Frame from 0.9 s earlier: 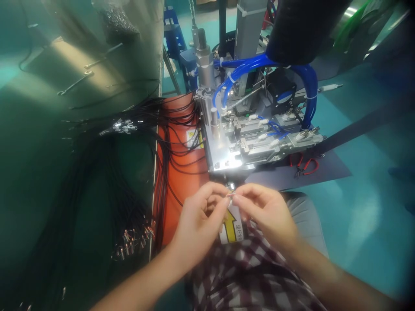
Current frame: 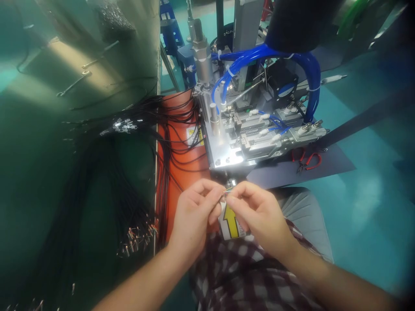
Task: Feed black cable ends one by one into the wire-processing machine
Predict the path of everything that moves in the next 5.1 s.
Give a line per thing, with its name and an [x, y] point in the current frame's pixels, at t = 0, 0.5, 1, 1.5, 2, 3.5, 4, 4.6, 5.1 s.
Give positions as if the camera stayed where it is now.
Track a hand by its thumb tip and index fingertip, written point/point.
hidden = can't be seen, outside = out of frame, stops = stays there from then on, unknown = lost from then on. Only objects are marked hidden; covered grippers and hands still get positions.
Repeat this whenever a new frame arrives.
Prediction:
black cable with stripped end: [224, 194] [226, 192] [231, 193] [233, 198] [234, 198] [236, 203] [229, 193] [227, 190] [230, 192]
left hand: [223, 186]/[221, 197] [226, 190]/[224, 195] [230, 193]/[226, 199] [235, 201]/[231, 205] [236, 201]/[230, 203] [241, 208]/[231, 208] [231, 192]/[225, 198] [228, 189]/[224, 197] [231, 192]/[224, 202]
right hand: [226, 196]/[235, 207] [226, 196]/[233, 203] [233, 191]/[236, 195] [235, 191]/[237, 198] [239, 189]/[239, 191] [236, 197]/[243, 204] [234, 183]/[234, 190] [234, 190]/[233, 197] [234, 191]/[235, 200]

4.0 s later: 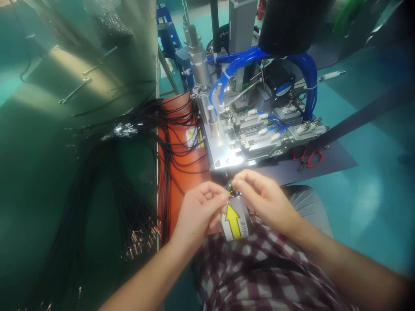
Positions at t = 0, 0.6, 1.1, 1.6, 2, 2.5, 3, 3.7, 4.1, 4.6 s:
right hand: [234, 184]/[235, 190] [235, 191]/[233, 198] [235, 191]/[236, 201] [234, 186]/[231, 192] [234, 194]/[237, 201] [234, 190]/[237, 197] [239, 195]/[239, 202] [238, 192]/[239, 195] [235, 191]/[238, 199] [234, 190]/[237, 199]

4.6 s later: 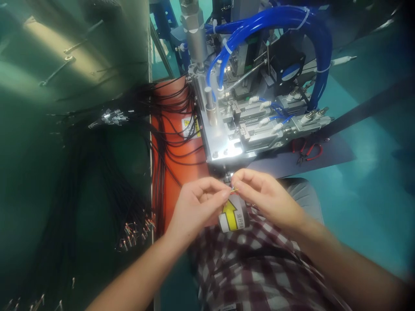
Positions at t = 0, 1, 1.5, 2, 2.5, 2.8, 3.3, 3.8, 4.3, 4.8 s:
left hand: [231, 192]/[227, 198] [228, 187]/[228, 190] [230, 189]/[228, 191] [229, 189]/[224, 197] [229, 188]/[224, 196] [229, 188]/[225, 196] [229, 188]/[225, 195] [229, 188]/[224, 198] [233, 184]/[229, 192] [242, 194]/[233, 201]
right hand: [231, 183]/[234, 192] [240, 187]/[237, 193] [238, 184]/[237, 191] [229, 185]/[230, 190] [230, 184]/[235, 192] [230, 184]/[233, 191] [231, 186]/[232, 193] [230, 184]/[231, 191] [239, 180]/[239, 187] [239, 189]/[244, 195]

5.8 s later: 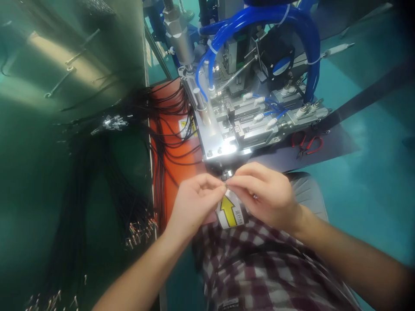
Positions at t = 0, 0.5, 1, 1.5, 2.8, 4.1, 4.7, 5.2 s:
right hand: [237, 186]/[228, 187] [237, 189]/[231, 192] [228, 186]/[229, 190] [228, 185]/[228, 187] [235, 188]/[237, 195] [231, 187]/[232, 195] [226, 187]/[228, 190] [225, 185]/[229, 188]

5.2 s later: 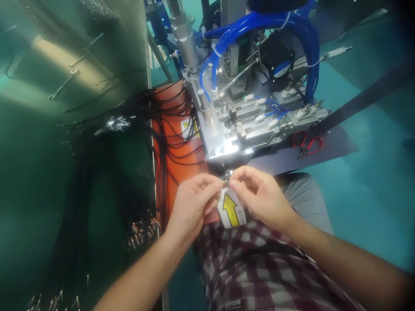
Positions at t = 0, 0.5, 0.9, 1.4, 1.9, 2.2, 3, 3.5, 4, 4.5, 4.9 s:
black cable with stripped end: [226, 181] [225, 182] [225, 182] [224, 183] [227, 184] [226, 183] [235, 174] [230, 172] stops
left hand: [225, 182]/[220, 191] [225, 182]/[221, 191] [224, 182]/[219, 191] [230, 186]/[223, 196] [228, 184]/[223, 194] [229, 183]/[223, 193] [230, 179]/[233, 180] [219, 180]/[228, 175] stops
right hand: [228, 183]/[231, 187] [226, 185]/[231, 188] [227, 183]/[230, 188] [227, 184]/[227, 186] [231, 181]/[231, 185] [227, 185]/[227, 185] [239, 169]/[243, 176] [234, 167]/[237, 174] stops

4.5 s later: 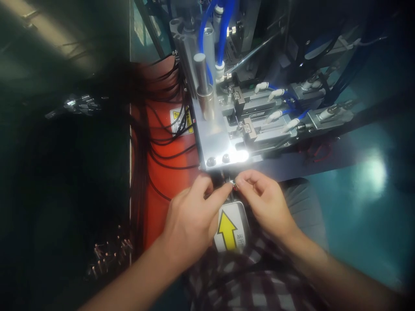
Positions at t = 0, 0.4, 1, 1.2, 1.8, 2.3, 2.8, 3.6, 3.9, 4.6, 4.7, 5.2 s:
right hand: [236, 180]/[237, 188] [235, 179]/[238, 188] [235, 178]/[239, 191] [234, 177]/[239, 189] [234, 177]/[241, 190] [235, 178]/[240, 189] [235, 180]/[238, 188] [236, 184]/[240, 191] [239, 183]/[241, 192] [239, 185]/[239, 191] [236, 188]/[236, 194] [243, 188]/[241, 193]

